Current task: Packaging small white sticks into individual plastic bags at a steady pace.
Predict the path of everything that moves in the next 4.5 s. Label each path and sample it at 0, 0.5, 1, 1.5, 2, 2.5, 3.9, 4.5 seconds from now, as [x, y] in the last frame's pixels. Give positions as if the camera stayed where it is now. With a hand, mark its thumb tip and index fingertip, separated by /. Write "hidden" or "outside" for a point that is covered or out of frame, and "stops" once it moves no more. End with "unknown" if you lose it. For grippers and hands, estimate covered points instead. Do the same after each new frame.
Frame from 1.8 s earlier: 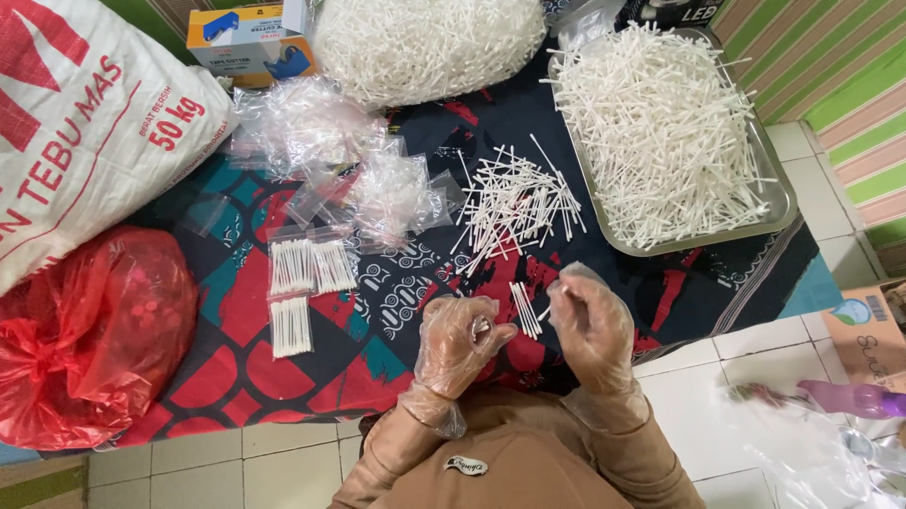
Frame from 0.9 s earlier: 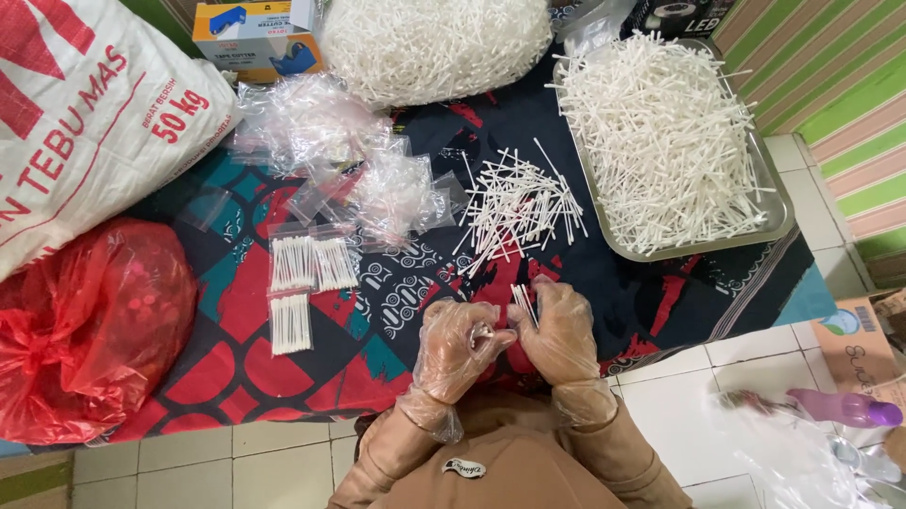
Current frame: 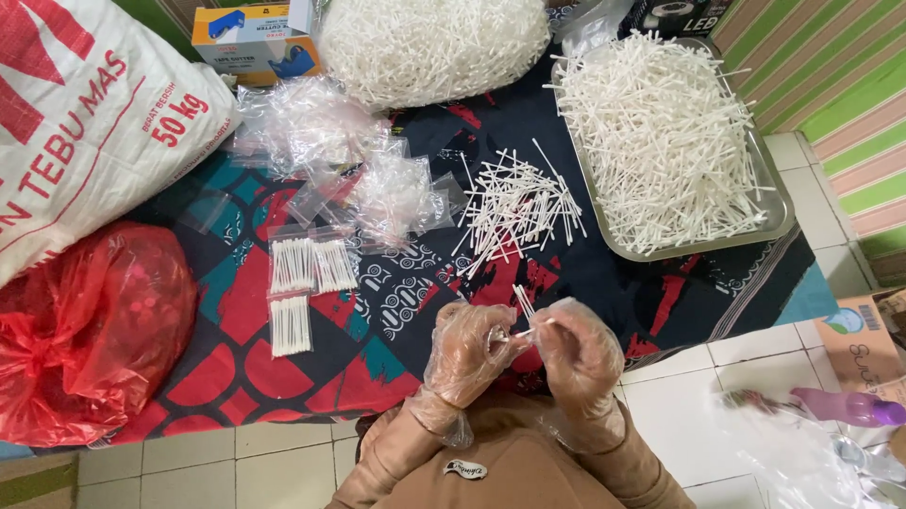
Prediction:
small clear zip bag of cotton swabs: [495, 338] [474, 335] [470, 332] [474, 333] [488, 337] [470, 332] [476, 341] [477, 337]
left hand: [536, 338]/[513, 319] [514, 335]/[495, 314] [506, 330]/[486, 310] [510, 328]/[493, 311] [519, 334]/[506, 309] [510, 331]/[488, 311] [510, 327]/[495, 294] [508, 329]/[494, 309]
right hand: [531, 326]/[541, 313] [513, 311]/[507, 303] [527, 303]/[533, 308] [558, 294]/[555, 274] [492, 338]/[500, 329] [519, 306]/[539, 295] [479, 338]/[482, 328] [526, 297]/[532, 298]

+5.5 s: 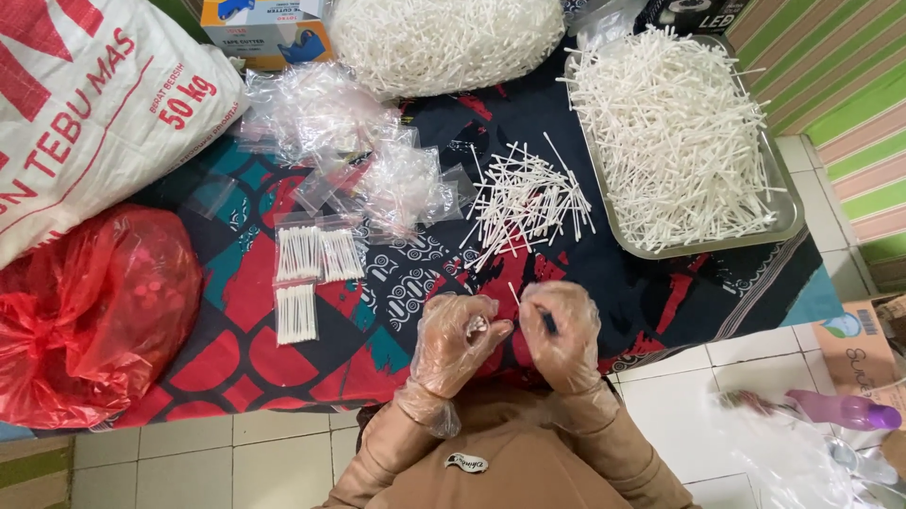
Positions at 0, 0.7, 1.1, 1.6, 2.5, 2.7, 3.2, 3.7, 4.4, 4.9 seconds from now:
small clear zip bag of cotton swabs: [477, 328] [482, 329] [491, 333] [471, 325] [451, 317] [455, 316] [475, 318] [486, 322] [489, 319] [475, 326]
white cotton swab: [514, 297] [534, 301] [499, 332] hidden hidden hidden hidden hidden hidden hidden
white cotton swab: hidden hidden hidden hidden [558, 298] [558, 298] [533, 287] [545, 291] [511, 315] [520, 311]
left hand: [513, 328]/[497, 318] [525, 330]/[498, 312] [521, 345]/[509, 319] [509, 326]/[489, 305] [488, 307]/[466, 298] [489, 308]/[469, 297] [511, 310]/[492, 300] [523, 318]/[505, 303] [505, 316]/[514, 281] [512, 313]/[501, 314]
right hand: [516, 304]/[521, 306] [528, 294]/[530, 272] [486, 332]/[501, 326] [494, 301]/[489, 295] [494, 292]/[478, 280] [485, 300]/[467, 292] [538, 295]/[540, 294] [550, 286]/[557, 278] [512, 334]/[504, 313] [540, 316]/[549, 309]

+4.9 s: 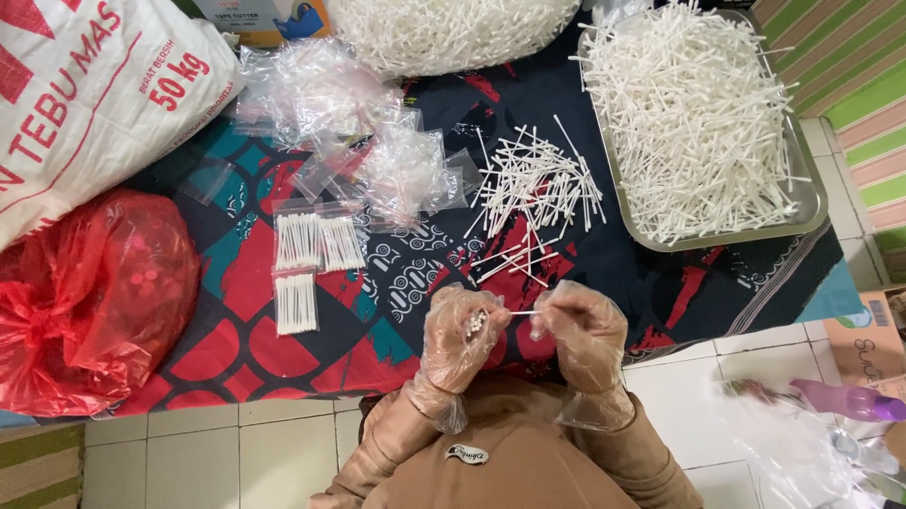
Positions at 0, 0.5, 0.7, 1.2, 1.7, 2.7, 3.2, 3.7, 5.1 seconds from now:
small clear zip bag of cotton swabs: [476, 324] [496, 322] [496, 326] [493, 327] [519, 302] [517, 303] [525, 303] [525, 313] [517, 344]
white cotton swab: [524, 312] [507, 335] hidden hidden hidden hidden hidden hidden hidden
left hand: [515, 311]/[503, 311] [524, 330]/[513, 311] [512, 326]/[523, 310] [515, 339]/[525, 306] [528, 322]/[508, 310] [514, 324]/[510, 316] [516, 328]/[511, 321] [522, 332]/[517, 328] [510, 325]/[519, 337]
right hand: [544, 314]/[553, 306] [518, 341]/[538, 335] [489, 344]/[490, 333] [518, 317]/[519, 288] [516, 317]/[518, 315] [503, 317]/[510, 317] [514, 312]/[522, 301] [526, 321]/[532, 304] [516, 325]/[510, 316]

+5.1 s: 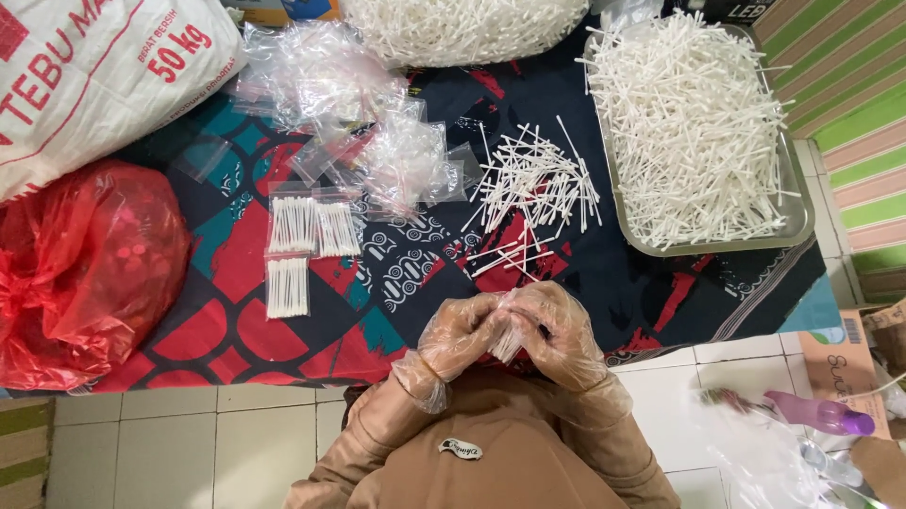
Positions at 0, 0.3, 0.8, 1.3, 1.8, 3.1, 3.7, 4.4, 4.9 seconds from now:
small clear zip bag of cotton swabs: [510, 334] [510, 332] [501, 323] [500, 321] [499, 321] [507, 316] [499, 319] [404, 310] [284, 286]
left hand: [504, 315]/[512, 327] [506, 316]/[513, 322] [494, 304]/[503, 307] [497, 303]/[506, 303] [503, 312]/[507, 309] [506, 316]/[518, 319] [497, 311]/[515, 312] [396, 291]/[406, 313] [262, 276]/[255, 273]
right hand: [510, 316]/[505, 306] [513, 317]/[506, 311] [508, 309]/[507, 298] [515, 309]/[515, 299] [516, 313]/[515, 309] [516, 305]/[515, 315] [508, 312]/[503, 299] [404, 301]/[413, 280] [286, 275]/[293, 252]

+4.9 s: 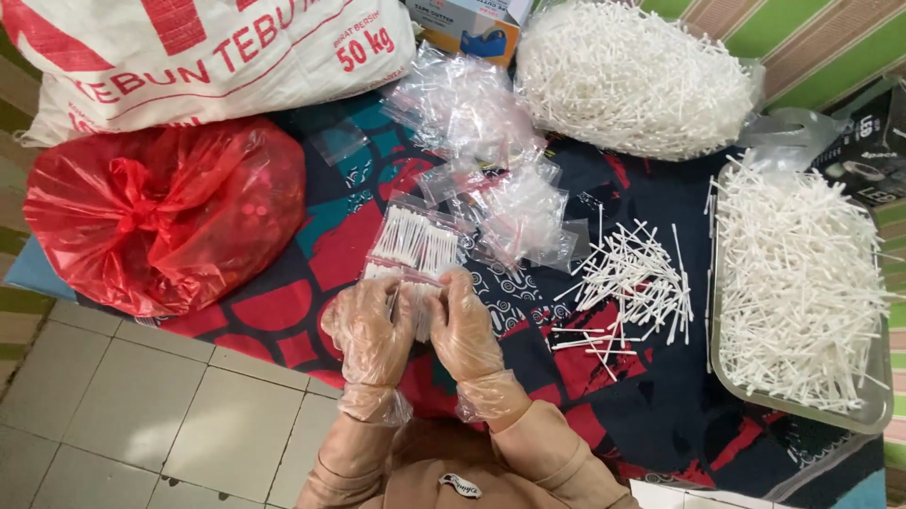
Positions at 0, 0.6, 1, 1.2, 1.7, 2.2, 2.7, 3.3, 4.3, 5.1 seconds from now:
small clear zip bag of cotton swabs: [419, 308] [425, 297] [446, 307] stops
white cotton swab: [603, 363] [603, 363] [603, 363] [602, 368] [600, 378] [634, 387] [659, 399] [695, 422] stops
left hand: [405, 291]/[400, 287] [415, 278]/[409, 269] [405, 284]/[408, 280] [495, 326]/[505, 314] [614, 392]/[627, 380] [630, 385]/[634, 363] [644, 405]/[636, 406] [622, 391]/[614, 386] [614, 401]/[603, 404] [618, 353]/[616, 350]
right hand: [425, 298]/[440, 280] [422, 326]/[422, 291] [462, 335]/[477, 290] [572, 359]/[579, 335] [615, 389]/[617, 392] [651, 406]/[651, 416] [650, 390]/[643, 385] [640, 378]/[639, 369] [631, 383]/[639, 367] [635, 358]/[637, 351]

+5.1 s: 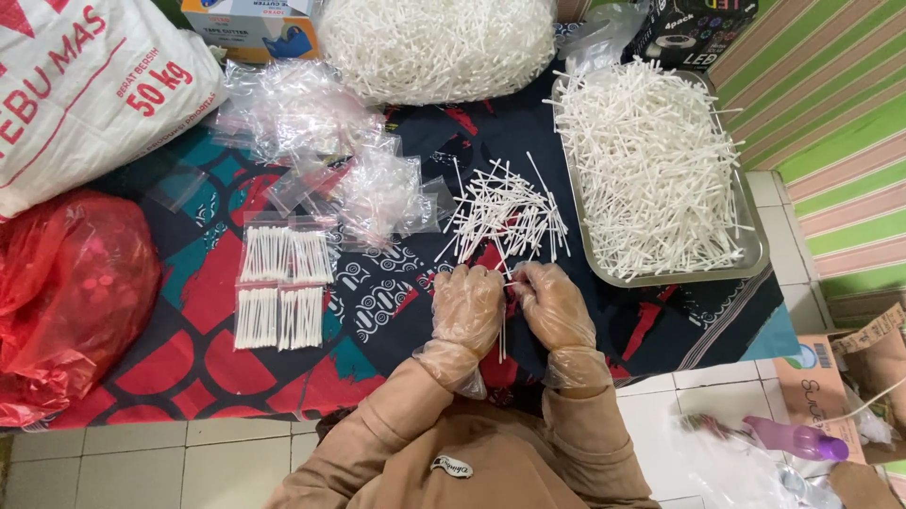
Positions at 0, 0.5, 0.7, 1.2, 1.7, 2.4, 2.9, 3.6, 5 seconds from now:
white cotton swab: [512, 283] [520, 294] [518, 304] [513, 336] stops
left hand: [499, 293]/[494, 291] [515, 290]/[502, 293] [529, 312]/[514, 310] [496, 322]/[488, 315] [470, 301]/[460, 305] [505, 334]/[499, 332] [474, 301]/[464, 299] [501, 326]/[495, 323] [491, 296]/[476, 303]
right hand: [514, 291]/[516, 284] [527, 286]/[522, 294] [526, 292]/[527, 291] [507, 309]/[511, 301] [497, 295]/[496, 290] [505, 316]/[513, 297] [502, 303]/[509, 290] [522, 316]/[522, 305] [516, 290]/[511, 276]

